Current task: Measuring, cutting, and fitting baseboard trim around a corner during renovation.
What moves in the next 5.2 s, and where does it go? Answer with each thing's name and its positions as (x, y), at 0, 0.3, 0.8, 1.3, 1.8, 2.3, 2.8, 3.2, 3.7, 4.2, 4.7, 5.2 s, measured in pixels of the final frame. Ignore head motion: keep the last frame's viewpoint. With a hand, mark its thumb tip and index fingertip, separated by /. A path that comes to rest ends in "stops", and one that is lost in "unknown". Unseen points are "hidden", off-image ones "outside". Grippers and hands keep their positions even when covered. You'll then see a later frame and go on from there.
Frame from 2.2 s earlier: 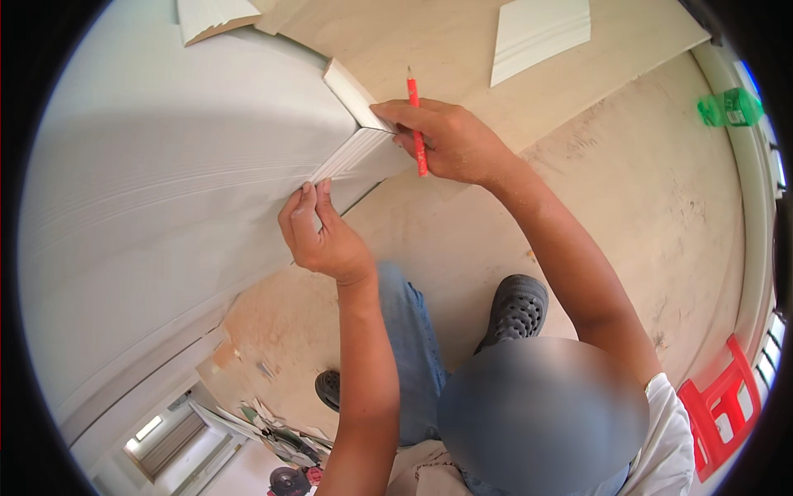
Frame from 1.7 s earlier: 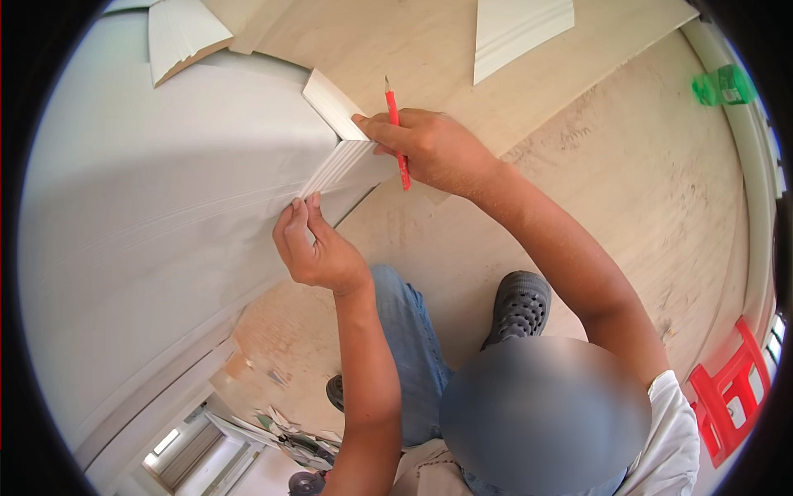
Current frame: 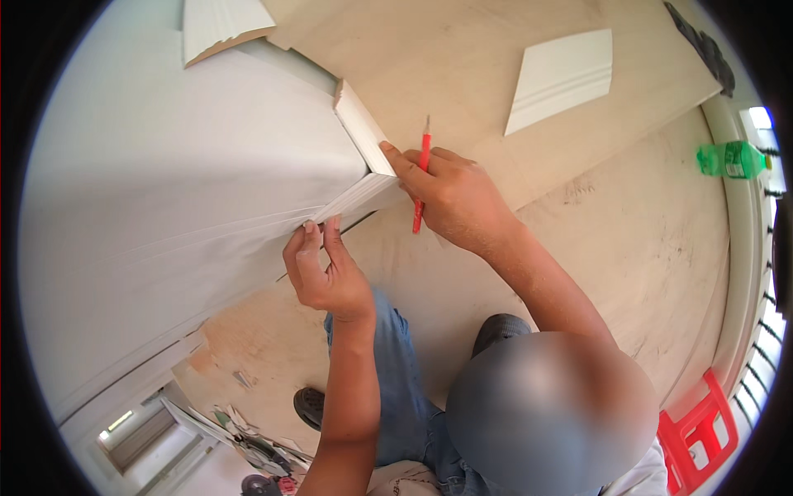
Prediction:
red pencil: (423, 175) (424, 167) (422, 168) (421, 164) (421, 169) (417, 170) (417, 167) (415, 170) (412, 159) (415, 152) (416, 150) (431, 165)
right hand: (413, 188)/(386, 151) (399, 191)/(392, 150) (401, 194)/(396, 160) (402, 189)/(390, 153) (398, 188)/(390, 151) (394, 190)/(386, 152) (411, 188)/(388, 155) (421, 194)/(383, 158) (409, 184)/(385, 143) (409, 180)/(384, 142) (411, 173)/(389, 134) (414, 180)/(394, 151)

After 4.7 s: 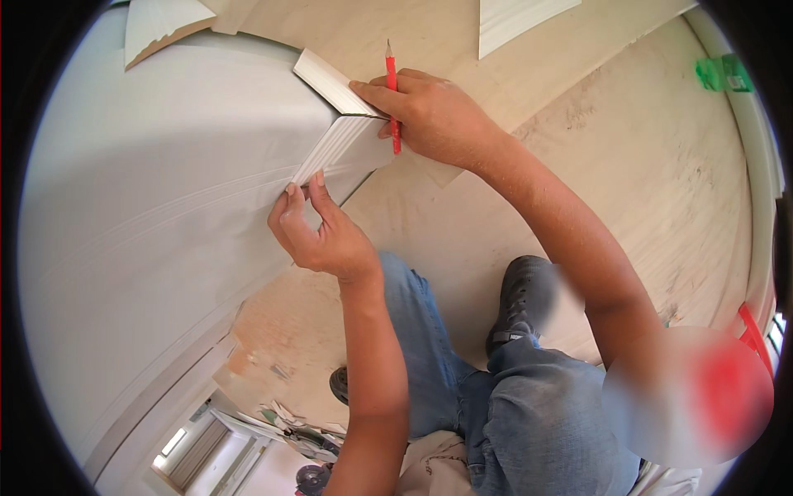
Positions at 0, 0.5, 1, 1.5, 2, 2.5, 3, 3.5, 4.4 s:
red pencil: (393, 98) (409, 109) (411, 108) (413, 108) (417, 101) (424, 80) (483, 78) (662, 174) outside
mitered white baseboard piece with grey back: (337, 84) (335, 85) (335, 86) (335, 87) (339, 80) (354, 58) (405, 25) (596, 46) (648, 468)
left hand: (312, 177)/(297, 189) (317, 179)/(302, 189) (320, 178)/(305, 190) (319, 179)/(304, 191) (318, 182)/(298, 192) (320, 198)/(295, 192) (341, 267)/(341, 254) (408, 295)/(414, 274) (659, 473)/(662, 460)
right hand: (393, 123)/(360, 88) (396, 128)/(366, 101) (412, 124)/(367, 101) (410, 119)/(372, 97) (407, 119)/(373, 91) (404, 97)/(393, 62) (444, 75)/(450, 61) (644, 134)/(630, 124) outside

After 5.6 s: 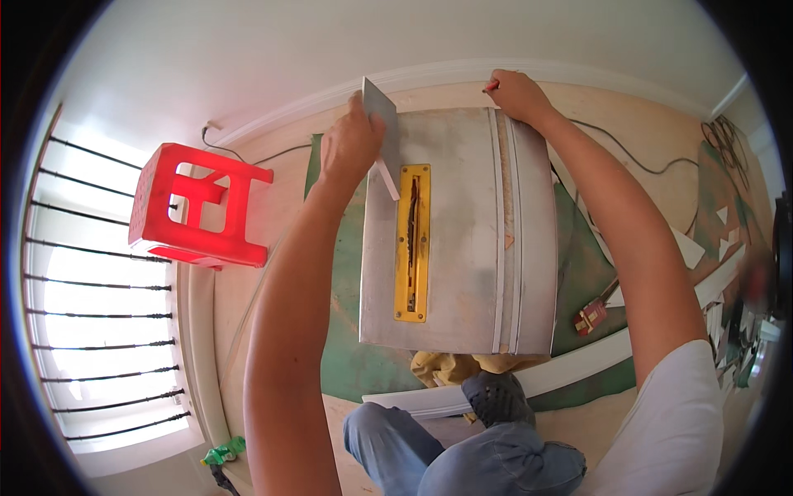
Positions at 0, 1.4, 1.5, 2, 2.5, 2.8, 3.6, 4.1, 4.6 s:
mitered white baseboard piece with grey back: (383, 134) (398, 133) (398, 135) (397, 143) (391, 142) (395, 149) (395, 188) (391, 212) (390, 238)
left hand: (375, 114)/(358, 99) (388, 122)/(370, 98) (390, 123)/(368, 101) (391, 136)/(371, 115) (384, 131)/(365, 109) (390, 136)/(372, 114) (387, 172)/(374, 147) (385, 202)/(372, 170) (381, 231)/(365, 195)

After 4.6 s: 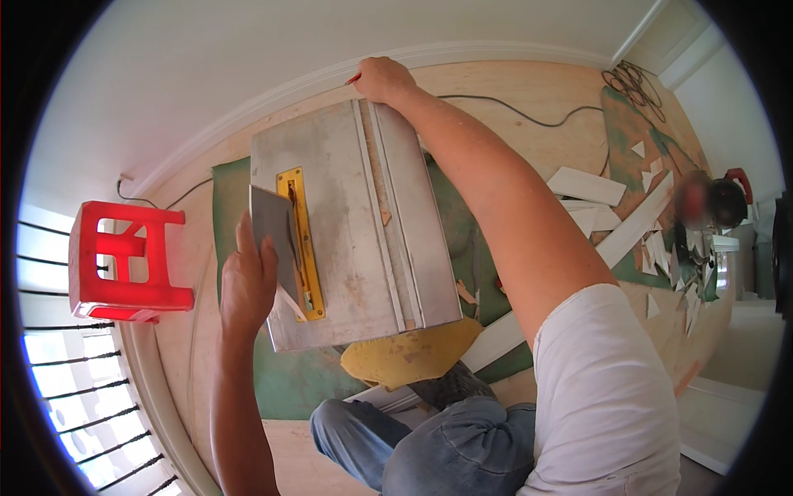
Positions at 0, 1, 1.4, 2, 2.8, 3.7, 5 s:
red pencil: (354, 78) (361, 74) (358, 81) (357, 80) (358, 80) (361, 83) outside
mitered white baseboard piece with grey back: (276, 246) (239, 279) (237, 210) (261, 186) (267, 209) (220, 258) outside
left hand: (265, 241)/(246, 211) (226, 298)/(215, 289) (218, 193)/(215, 177) (248, 157)/(239, 156) (248, 175)/(236, 184) (194, 250)/(184, 238) outside
right hand: (362, 81)/(366, 80) (362, 78)/(367, 78) (364, 82)/(369, 82) (364, 82)/(367, 82) (364, 81)/(367, 81) (359, 86)/(370, 85) outside

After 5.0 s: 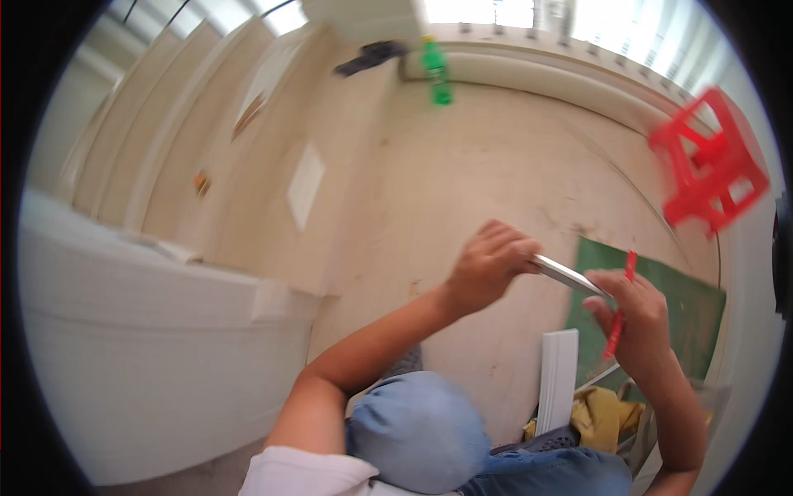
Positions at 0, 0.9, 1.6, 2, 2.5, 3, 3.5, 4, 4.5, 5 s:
red pencil: (621, 306) (314, 251) (290, 274) (291, 274) (265, 259) (256, 260) (288, 261) (292, 270) (286, 270) (284, 271)
mitered white baseboard piece with grey back: (567, 275) (281, 254) (260, 276) stops
left hand: (536, 266)/(537, 247) (291, 320)/(300, 322) (274, 326)/(291, 330) (272, 326)/(290, 330) (273, 328)/(290, 331) (273, 328)/(291, 331) (272, 327)/(290, 330) stops
right hand: (594, 306)/(603, 279) (305, 259)/(301, 249) (295, 279)/(272, 274) (294, 287)/(272, 276) (278, 288)/(250, 264) (282, 290)/(246, 274) (288, 297)/(271, 270) (290, 293)/(277, 279) stops

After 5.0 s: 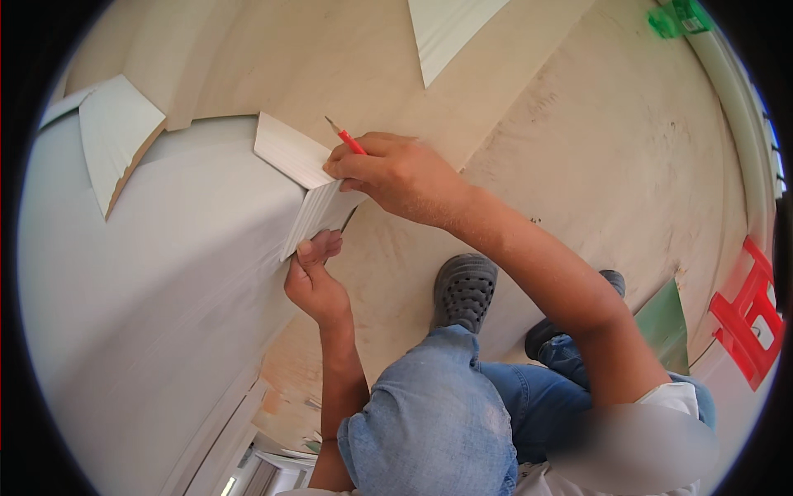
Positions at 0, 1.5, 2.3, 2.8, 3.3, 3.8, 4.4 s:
red pencil: (353, 144) (349, 144) (353, 118) (355, 132) (349, 145) stops
short grooved white baseboard piece: (317, 216) (319, 218) (325, 198) (331, 199) (328, 201) (330, 197) (326, 205)
left hand: (299, 240)/(326, 233) (298, 241)/(323, 237) (303, 230)/(327, 229) (314, 227)/(331, 233) stops
right hand: (352, 186)/(339, 171) (357, 180)/(339, 172) (362, 168)/(334, 152) (366, 174)/(332, 154) (360, 178)/(327, 150) (356, 178)/(336, 145) (357, 180)/(336, 147)

